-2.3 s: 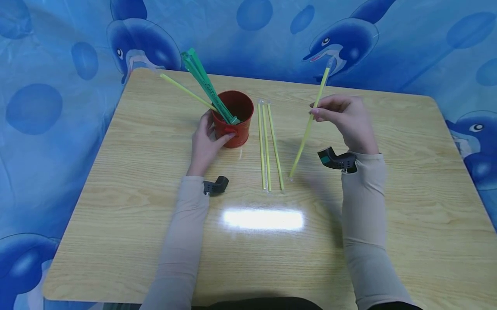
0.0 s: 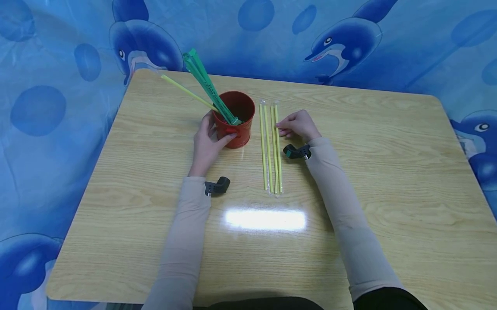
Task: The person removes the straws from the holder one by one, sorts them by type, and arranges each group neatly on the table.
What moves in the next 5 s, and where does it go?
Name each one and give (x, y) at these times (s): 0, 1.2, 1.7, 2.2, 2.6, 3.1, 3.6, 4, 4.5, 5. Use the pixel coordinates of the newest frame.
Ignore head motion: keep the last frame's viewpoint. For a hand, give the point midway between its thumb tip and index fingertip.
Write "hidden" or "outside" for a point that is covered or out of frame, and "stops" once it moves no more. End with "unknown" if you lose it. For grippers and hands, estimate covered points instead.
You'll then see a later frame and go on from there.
right hand: (281, 126) (280, 128) (281, 129) (283, 123) (275, 118) (244, 135) (226, 121) (219, 106) (214, 103) (211, 106)

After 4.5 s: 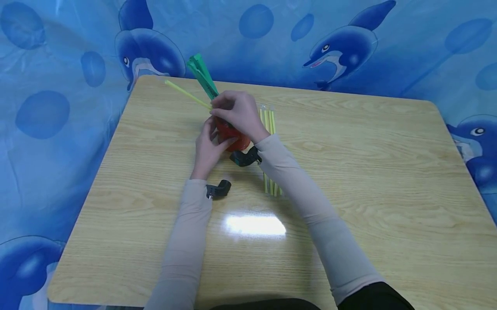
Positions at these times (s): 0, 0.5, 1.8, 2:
yellow straw in clear wrapper: (201, 102) (205, 109) (248, 64) (259, 64)
right hand: (215, 107) (213, 110) (248, 77) (259, 74)

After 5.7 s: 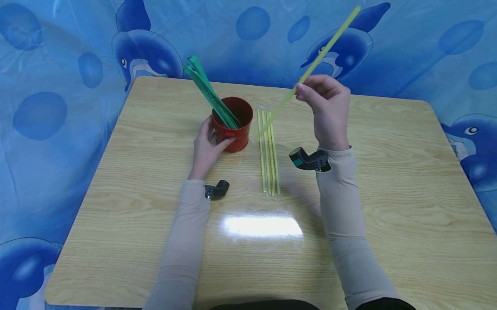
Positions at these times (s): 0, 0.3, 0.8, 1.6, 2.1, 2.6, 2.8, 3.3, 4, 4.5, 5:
yellow straw in clear wrapper: (309, 71) (310, 75) (309, 76) (311, 81) (308, 95) (298, 116) (296, 123) (292, 133) (286, 144) (281, 150) (280, 152)
right hand: (304, 84) (305, 87) (305, 88) (308, 91) (311, 99) (302, 116) (301, 121) (296, 127) (290, 135) (285, 140) (284, 142)

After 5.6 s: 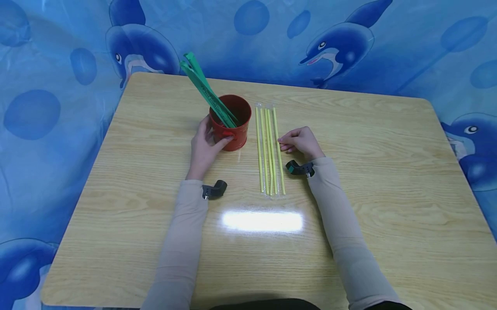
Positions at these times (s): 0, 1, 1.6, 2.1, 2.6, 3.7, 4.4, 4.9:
yellow straw in clear wrapper: (279, 151) (275, 150) (278, 186) stops
right hand: (283, 140) (283, 140) (286, 136) (287, 130) (275, 114) (226, 95) (219, 97) (221, 95)

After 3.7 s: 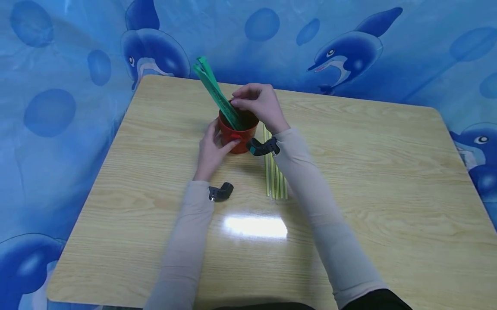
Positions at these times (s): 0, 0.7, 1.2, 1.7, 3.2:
straw in green wrapper: hidden (219, 95) (227, 95) (234, 87) (261, 62)
right hand: (236, 99) (229, 100) (231, 98) (238, 91) (261, 68)

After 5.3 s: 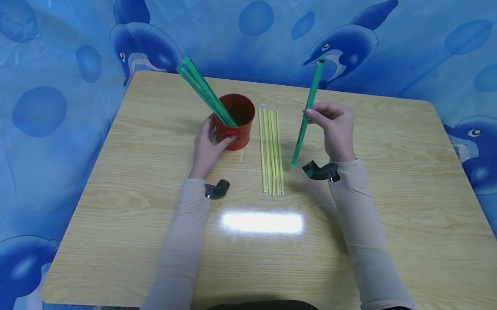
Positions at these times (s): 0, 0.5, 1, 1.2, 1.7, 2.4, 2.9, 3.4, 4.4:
straw in green wrapper: (308, 113) (304, 129) (300, 135) (297, 139) (296, 140) (292, 146) (294, 149) (296, 151) (299, 152)
right hand: (311, 108) (308, 120) (304, 124) (301, 127) (299, 130) (294, 134) (298, 137) (300, 139) (306, 140)

